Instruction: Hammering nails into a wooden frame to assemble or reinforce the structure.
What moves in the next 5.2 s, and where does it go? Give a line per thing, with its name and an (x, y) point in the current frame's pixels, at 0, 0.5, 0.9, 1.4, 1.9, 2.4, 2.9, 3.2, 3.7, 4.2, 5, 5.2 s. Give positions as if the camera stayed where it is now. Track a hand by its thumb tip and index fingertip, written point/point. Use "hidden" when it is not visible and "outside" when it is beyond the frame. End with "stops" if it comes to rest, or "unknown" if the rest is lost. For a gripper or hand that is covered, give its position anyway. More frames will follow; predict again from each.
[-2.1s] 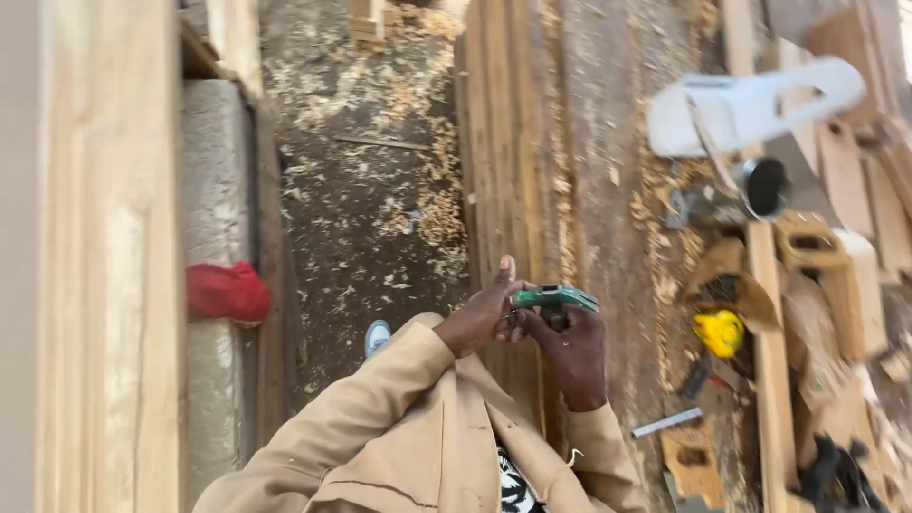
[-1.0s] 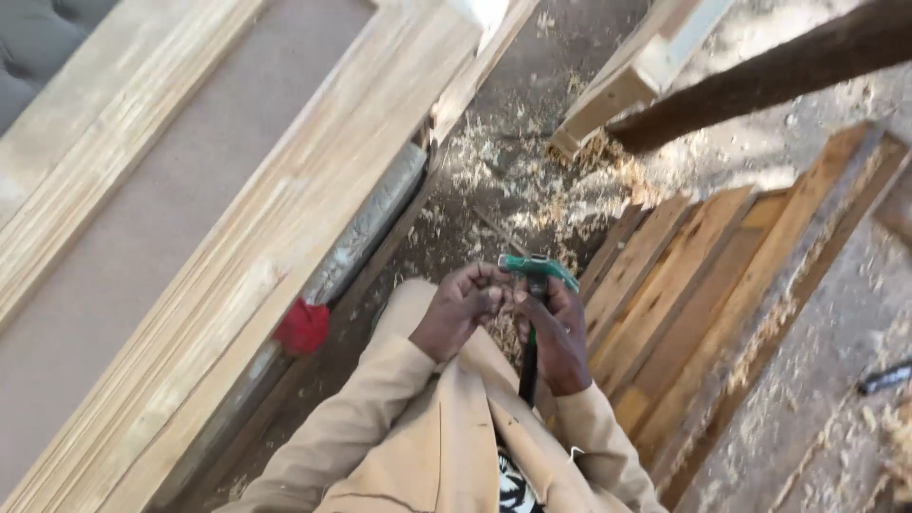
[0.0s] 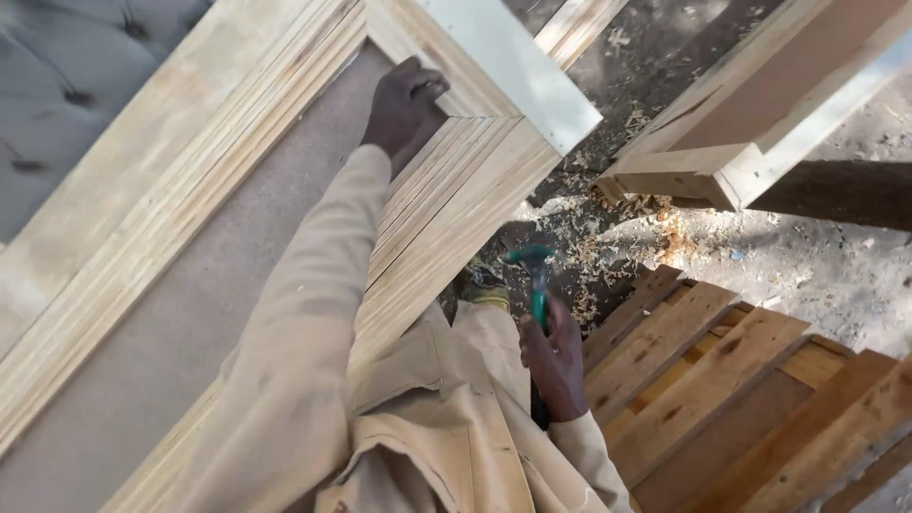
green claw hammer: (539, 296) (499, 162) (460, 115) (457, 109) (496, 89) (478, 78) (470, 94) (512, 109) (530, 152) (507, 126) (458, 87) (457, 73)
small nail: hidden hidden hidden hidden hidden hidden hidden hidden hidden (469, 178) (433, 59) (443, 62)
left hand: (443, 86)/(447, 91) (437, 94)/(442, 96) (440, 97)/(443, 99) (436, 102)/(439, 92) (395, 68)/(408, 66) (389, 65)/(407, 61) (394, 70)/(411, 57) (396, 52)/(401, 72) (489, 165)/(500, 195) (471, 178)/(469, 181) (430, 50)/(437, 72) (438, 53)/(443, 69)
right hand: (526, 314)/(525, 295) (496, 222)/(517, 174) (463, 171)/(475, 130) (462, 159)/(468, 121) (483, 163)/(501, 126) (490, 146)/(488, 109) (477, 163)/(475, 129) (504, 160)/(536, 129) (498, 198)/(498, 206) (475, 174)/(476, 183) (448, 139)/(475, 100) (449, 130)/(473, 91)

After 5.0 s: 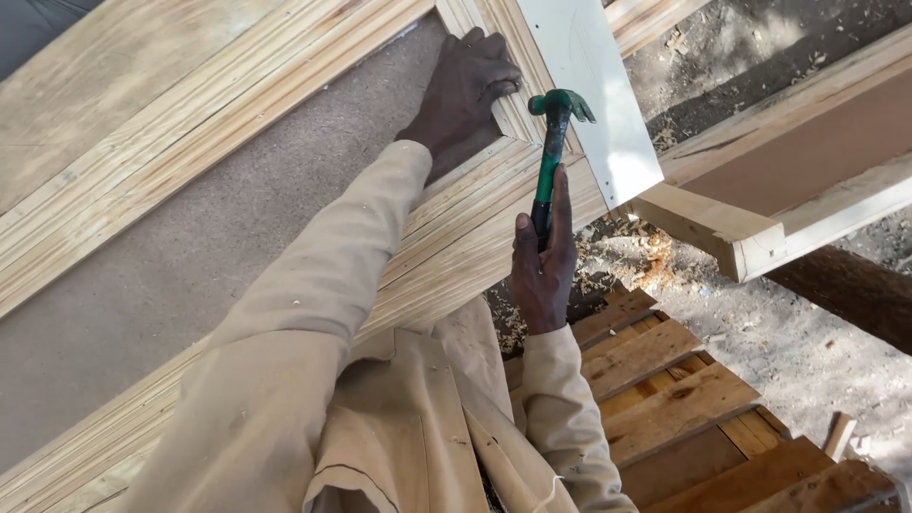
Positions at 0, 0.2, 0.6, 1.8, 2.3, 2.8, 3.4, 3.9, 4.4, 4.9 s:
green claw hammer: (550, 155) (555, 142) (549, 136) (555, 140) (557, 131) (624, 120) (595, 156) (568, 180) (560, 176) (530, 156)
left hand: (519, 81)/(512, 95) (521, 77)/(519, 93) (525, 78)/(516, 96) (514, 87)/(513, 99) (513, 84)/(514, 85) (504, 59)/(515, 52) (499, 96)/(520, 96) (533, 203)/(546, 232) (514, 241)/(506, 236) (455, 10)/(458, 24)
right hand: (523, 218)/(561, 171) (529, 211)/(564, 162) (529, 202)/(560, 156) (545, 194)/(567, 150) (556, 194)/(586, 156) (565, 200)/(596, 156) (563, 220)/(584, 190) (532, 228)/(529, 242) (517, 219)/(522, 246) (507, 228)/(543, 174)

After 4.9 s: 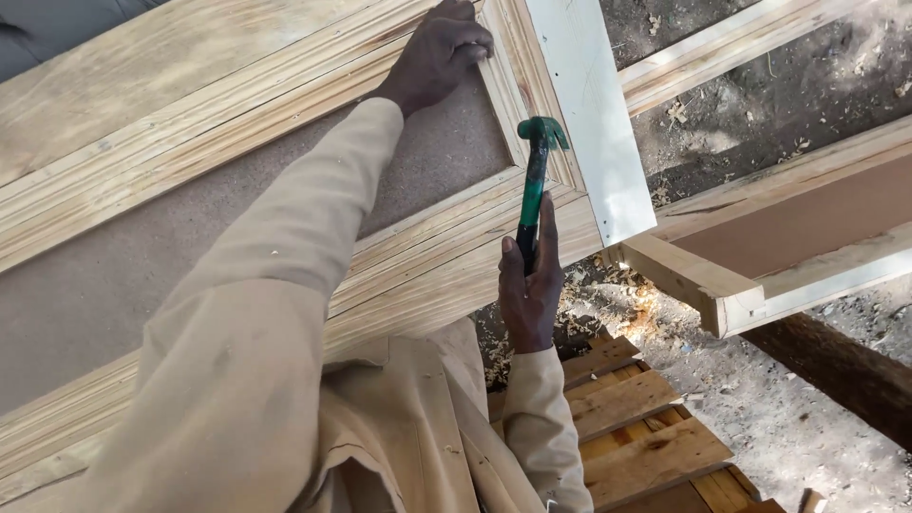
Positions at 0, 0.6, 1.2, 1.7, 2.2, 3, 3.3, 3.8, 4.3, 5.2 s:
green claw hammer: (536, 180) (490, 97) (501, 90) (546, 60) (488, 106) (528, 115) (533, 113) (544, 116) (538, 112) (535, 98)
left hand: (482, 48)/(483, 61) (483, 58)/(484, 60) (451, 25)/(467, 26) (437, 8)/(452, 9) outside/(445, 5) (467, 16)/(467, 14) (457, 19)/(444, 20) (421, 25)/(422, 27) (494, 11)/(498, 9) (504, 17)/(496, 25)
right hand: (509, 241)/(546, 198) (485, 160)/(503, 115) (501, 159)/(519, 122) (515, 143)/(538, 100) (495, 162)/(509, 118) (512, 171)/(535, 134) (519, 171)/(541, 131) (532, 168)/(552, 129) (524, 162)/(525, 146) (510, 163)/(536, 117)

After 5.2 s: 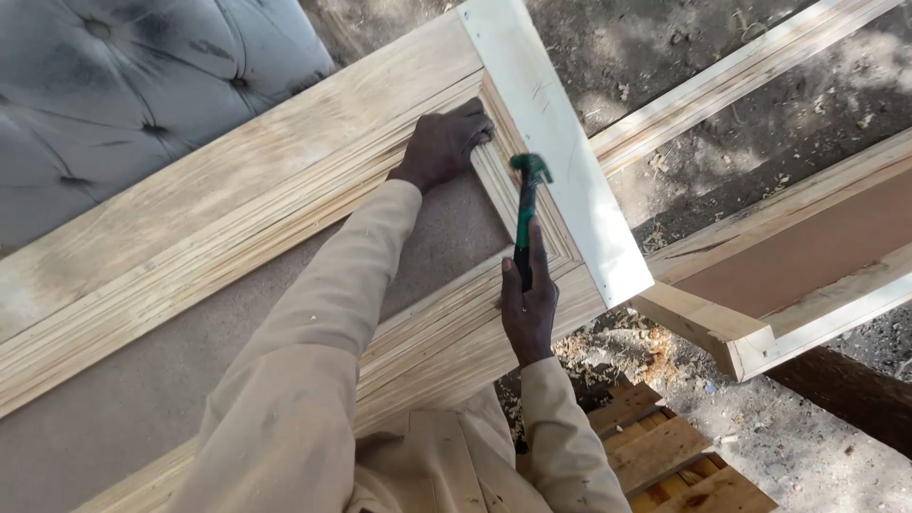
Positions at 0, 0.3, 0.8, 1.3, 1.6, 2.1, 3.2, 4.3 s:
green claw hammer: (527, 207) (525, 172) (526, 157) (511, 166) (503, 180) (541, 156) (538, 265) (577, 304)
left hand: (493, 136)/(487, 140) (488, 139)/(482, 140) (490, 137)/(484, 146) (482, 138)/(485, 143) (471, 126)/(485, 124) (467, 128)/(487, 109) (458, 106)/(469, 82) (295, 382)/(285, 387)
right hand: (512, 263)/(530, 222) (517, 228)/(533, 187) (512, 219)/(532, 179) (505, 221)/(524, 182) (508, 224)/(525, 186) (516, 227)/(535, 190) (530, 305)/(541, 270) (550, 372)/(573, 338)

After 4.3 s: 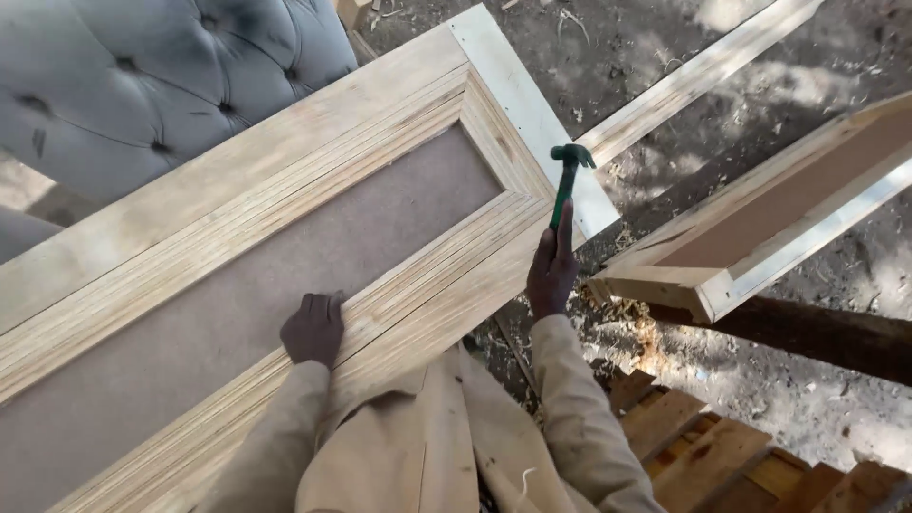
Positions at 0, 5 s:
right hand: (552, 246)/(566, 218) outside

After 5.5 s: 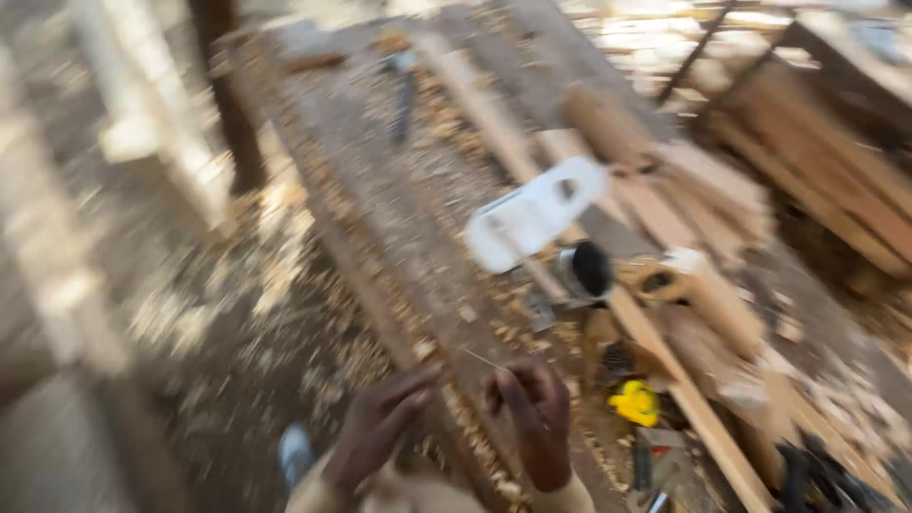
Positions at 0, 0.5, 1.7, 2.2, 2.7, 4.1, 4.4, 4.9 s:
long steel nail: (480, 358) (181, 434) outside outside outside outside outside outside
left hand: (426, 394)/(441, 374) (161, 440)/(177, 430) outside outside outside outside outside outside
right hand: (500, 373)/(500, 382) (201, 418)/(211, 461) outside outside outside outside outside outside

